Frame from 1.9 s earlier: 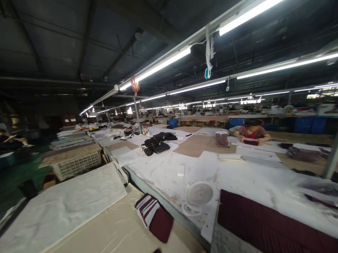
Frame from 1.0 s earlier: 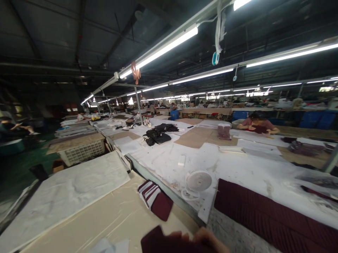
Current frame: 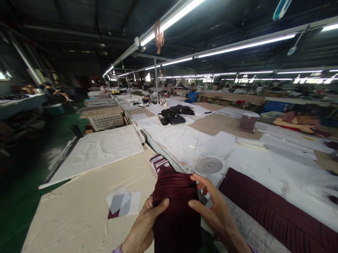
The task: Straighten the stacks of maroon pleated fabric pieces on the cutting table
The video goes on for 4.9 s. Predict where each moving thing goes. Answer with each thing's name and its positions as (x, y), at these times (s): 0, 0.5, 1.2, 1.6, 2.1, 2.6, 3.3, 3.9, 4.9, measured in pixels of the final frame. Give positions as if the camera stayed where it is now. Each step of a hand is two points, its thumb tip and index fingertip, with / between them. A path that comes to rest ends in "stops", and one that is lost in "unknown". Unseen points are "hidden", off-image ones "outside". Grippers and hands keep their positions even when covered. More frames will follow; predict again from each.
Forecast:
stack of maroon fabric pieces: (177, 209) (175, 210) (171, 204) (165, 200) (164, 201) (164, 199) (163, 200) stops
left hand: (170, 199)/(174, 193) (168, 201)/(171, 196) (163, 193)/(165, 185) (157, 190)/(159, 182) (156, 192)/(155, 178) (158, 195)/(158, 185) (143, 182)/(153, 178) (141, 182)/(154, 175) (156, 196)/(156, 182)
right hand: (191, 198)/(194, 177) (190, 200)/(191, 177) (177, 195)/(178, 185) (178, 193)/(180, 193) (177, 198)/(184, 209) (178, 190)/(180, 177) (171, 191)/(171, 182) (171, 192)/(171, 184) (172, 190)/(175, 180)

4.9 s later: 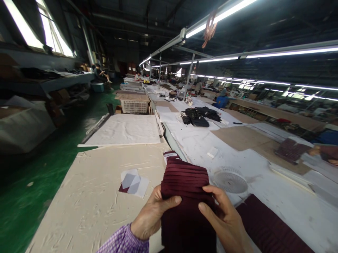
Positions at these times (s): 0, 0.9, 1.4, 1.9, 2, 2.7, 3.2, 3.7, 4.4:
stack of maroon fabric pieces: (187, 206) (185, 205) (185, 208) (185, 208) (185, 208) (184, 211) (184, 210) (185, 208) (182, 201)
left hand: (183, 198)/(184, 183) (182, 203)/(183, 185) (181, 204)/(183, 187) (181, 205)/(183, 189) (181, 206)/(183, 187) (180, 205)/(181, 191) (180, 204)/(180, 191) (182, 205)/(184, 192) (183, 198)/(181, 190)
right hand: (202, 199)/(204, 188) (198, 202)/(194, 189) (199, 203)/(202, 187) (197, 201)/(194, 190) (196, 203)/(193, 190) (200, 203)/(200, 193) (199, 203)/(197, 206) (203, 194)/(203, 179) (198, 207)/(192, 205)

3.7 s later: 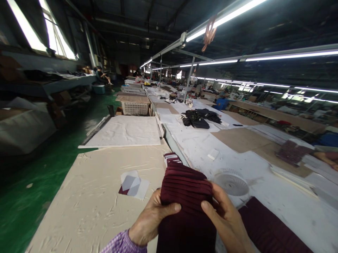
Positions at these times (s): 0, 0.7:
stack of maroon fabric pieces: (186, 209) (183, 202)
left hand: (183, 207)/(185, 193) (183, 199)/(181, 191)
right hand: (204, 196)/(204, 181) (199, 209)/(193, 207)

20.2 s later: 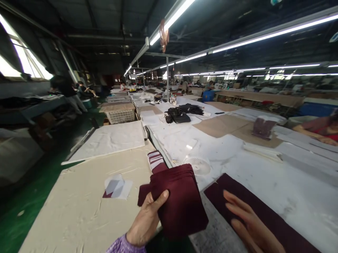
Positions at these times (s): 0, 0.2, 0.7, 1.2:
stack of maroon fabric pieces: (178, 201) (174, 205) (148, 208) (136, 214)
left hand: (167, 190)/(171, 180) (162, 195)/(167, 187) (139, 198)/(148, 185) (127, 207)/(136, 190)
right hand: (236, 225)/(231, 207) (192, 195)/(189, 182) (161, 201)/(163, 189) (144, 205)/(148, 198)

